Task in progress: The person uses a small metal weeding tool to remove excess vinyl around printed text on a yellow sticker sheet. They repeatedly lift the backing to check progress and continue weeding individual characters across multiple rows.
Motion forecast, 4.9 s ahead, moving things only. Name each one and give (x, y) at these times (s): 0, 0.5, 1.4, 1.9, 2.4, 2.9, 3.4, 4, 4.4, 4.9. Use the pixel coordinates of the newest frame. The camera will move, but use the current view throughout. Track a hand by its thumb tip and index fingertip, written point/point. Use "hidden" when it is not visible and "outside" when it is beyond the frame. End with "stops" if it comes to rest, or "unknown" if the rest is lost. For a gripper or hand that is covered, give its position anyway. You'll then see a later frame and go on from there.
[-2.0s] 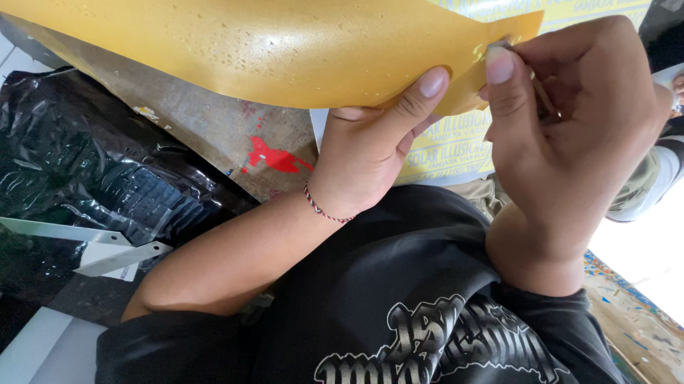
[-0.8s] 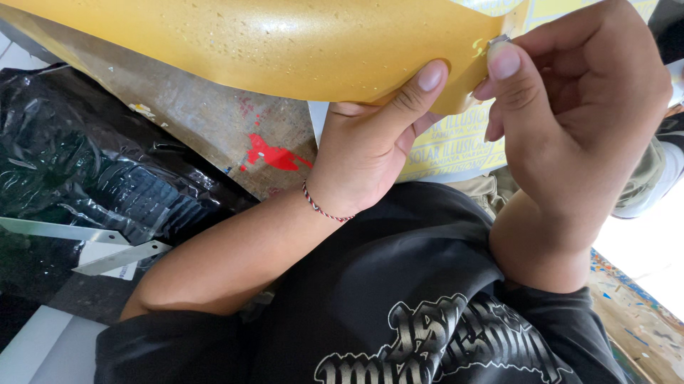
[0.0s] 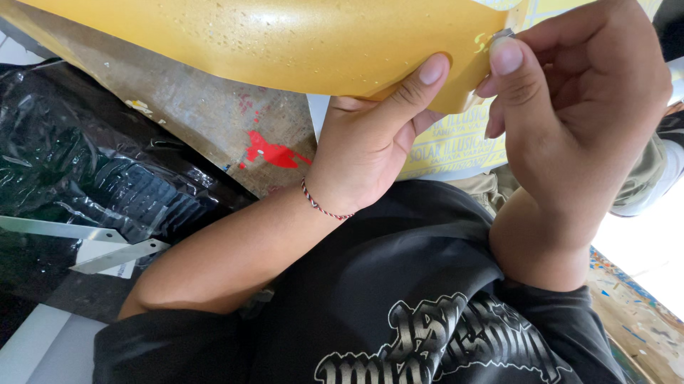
gold vinyl strip: (283, 41) (285, 41) (293, 43) (346, 31) (421, 25) (437, 33) hidden hidden hidden hidden
small metal craft knife: (504, 37) (499, 40) (502, 43) (543, 88) (498, 100) (468, 124) (452, 114) (441, 118) stops
left hand: (426, 73)/(434, 55) (427, 71)/(428, 59) (430, 78)/(433, 58) (382, 42)/(403, 49) (442, 56)/(455, 46) (425, 62)/(398, 82) (387, 103)/(365, 105) (385, 109)/(367, 105) stops
right hand: (510, 46)/(531, 60) (505, 49)/(525, 60) (500, 54)/(525, 61) (513, 80)/(536, 79) (508, 106)/(518, 96) (444, 122)/(448, 114) (430, 114)/(445, 109) (419, 116)/(432, 113) stops

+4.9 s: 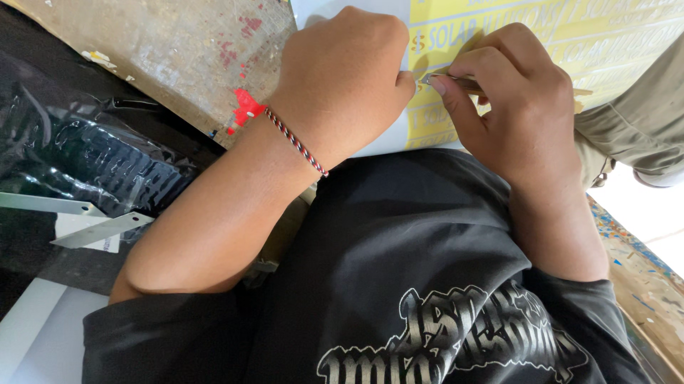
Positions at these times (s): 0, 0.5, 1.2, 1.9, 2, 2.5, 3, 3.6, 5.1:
small metal craft knife: (468, 83) (468, 83) (462, 83) (497, 85) (486, 88) (477, 93) stops
left hand: (400, 73)/(379, 70) (414, 74)/(381, 67) (412, 73)/(384, 62) (403, 65)/(378, 76) (407, 59)/(380, 69) stops
right hand: (442, 80)/(461, 79) (442, 79)/(460, 78) (446, 84)/(463, 83) (470, 85)/(488, 77) (455, 93)/(478, 79) (436, 82)/(465, 93) stops

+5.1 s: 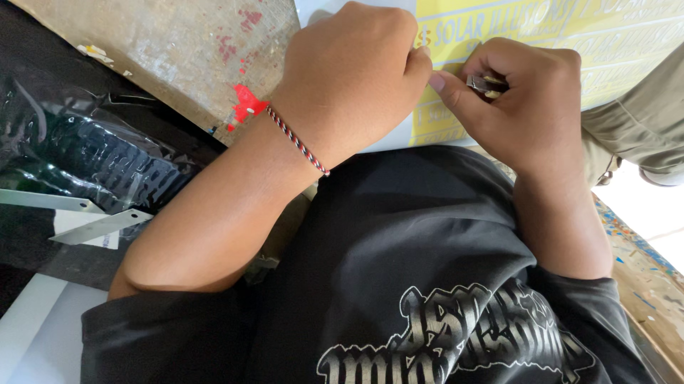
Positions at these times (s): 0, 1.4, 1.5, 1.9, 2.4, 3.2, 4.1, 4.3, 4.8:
small metal craft knife: (488, 84) (484, 81) (485, 82) (489, 86) (550, 61) outside outside outside outside
left hand: (419, 52)/(389, 65) (421, 51)/(387, 64) (420, 51)/(387, 64) (419, 49)/(388, 62) (424, 40)/(397, 58) (435, 41)/(413, 44) (483, 7)/outside (463, 21)/(473, 12) (491, 33)/(510, 5)
right hand: (441, 80)/(475, 90) (441, 76)/(475, 88) (437, 75)/(474, 88) (447, 77)/(477, 86) (513, 35)/(527, 40) outside outside outside (662, 56)/outside

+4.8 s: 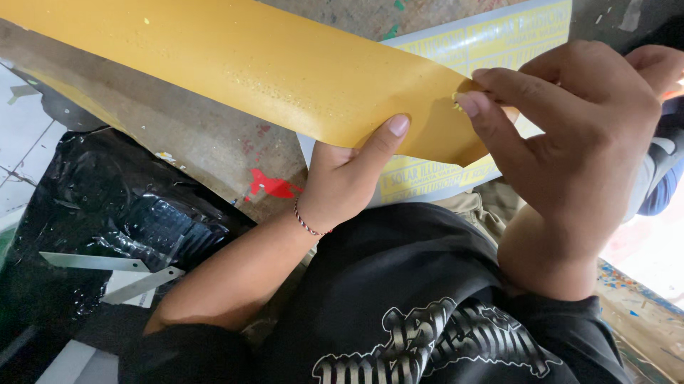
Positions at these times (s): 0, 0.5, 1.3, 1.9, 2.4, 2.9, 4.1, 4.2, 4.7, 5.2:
gold vinyl strip: (251, 59) (254, 62) (255, 65) (244, 74) (250, 78) (252, 80) (329, 57) (338, 57) hidden hidden
small metal craft knife: (498, 97) (492, 100) (488, 101) (471, 111) (466, 111) (465, 110) (528, 130) (526, 133) (424, 146) (393, 154)
left hand: (398, 128)/(409, 112) (401, 130)/(412, 114) (409, 135)/(414, 115) (416, 128)/(408, 109) (414, 132)/(406, 110) (413, 132)/(404, 108) (380, 84)/(395, 98) (392, 102)/(407, 127) (377, 116)/(372, 118) (365, 142)/(345, 152)
right hand: (501, 125)/(499, 102) (497, 127)/(497, 101) (490, 125)/(490, 100) (472, 134)/(475, 107) (468, 138)/(472, 108) (466, 137)/(470, 104) (489, 135)/(494, 120) (484, 135)/(491, 124) (415, 151)/(404, 149) (407, 151)/(417, 150)

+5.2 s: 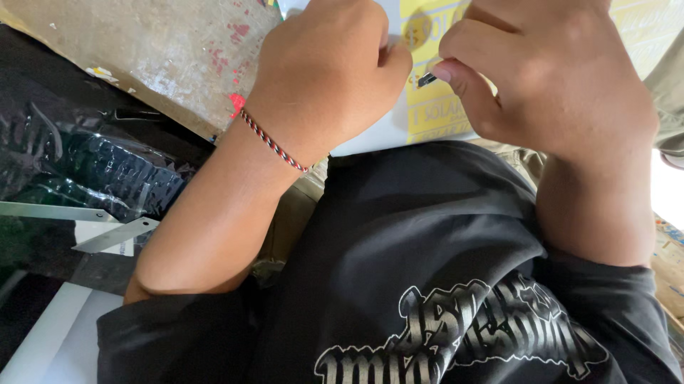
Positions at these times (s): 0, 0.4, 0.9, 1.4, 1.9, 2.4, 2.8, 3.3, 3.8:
small metal craft knife: (432, 76) (426, 79) (419, 79) (415, 79) (415, 77) (414, 78) (412, 77) (439, 59) (567, 52)
left hand: (390, 53)/(360, 68) (393, 79)/(373, 68) (386, 81)/(368, 76) (386, 80)/(366, 77) (390, 82)/(368, 72) (391, 84)/(368, 76) (401, 85)/(373, 72) (398, 81)/(380, 77) (397, 76)/(369, 77)
right hand: (452, 72)/(470, 72) (441, 72)/(462, 68) (437, 73)/(463, 67) (439, 76)/(465, 70) (439, 71)/(463, 68) (439, 72)/(465, 70) (452, 66)/(452, 65) (474, 39)/(467, 54) (572, 51)/(592, 34)

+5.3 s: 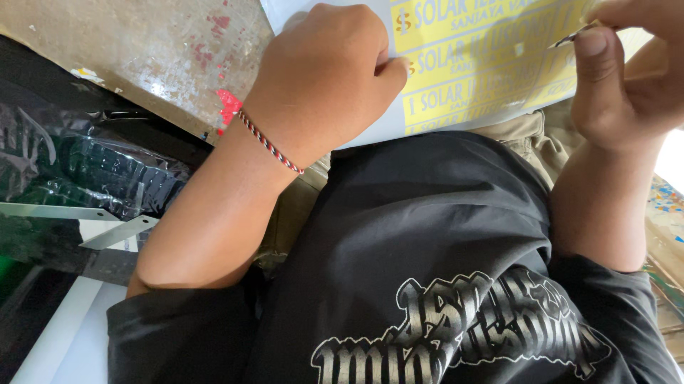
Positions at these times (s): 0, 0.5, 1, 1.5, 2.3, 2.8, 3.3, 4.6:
small metal craft knife: (579, 33) (579, 45) (511, 191) (498, 167) (565, 149) (539, 152) outside outside
left hand: (401, 63)/(366, 77) (400, 61)/(359, 76) (389, 47)/(368, 64) (377, 23)/(352, 98) (429, 25)/(382, 76) (443, 74)/outside (377, 36)/(413, 48) (450, 6)/outside
right hand: (592, 36)/(603, 18) (561, 74)/(587, 37) (482, 198)/(496, 185) (481, 159)/(501, 159) (522, 135)/(536, 137) (515, 155)/(508, 154) outside/(655, 143) outside

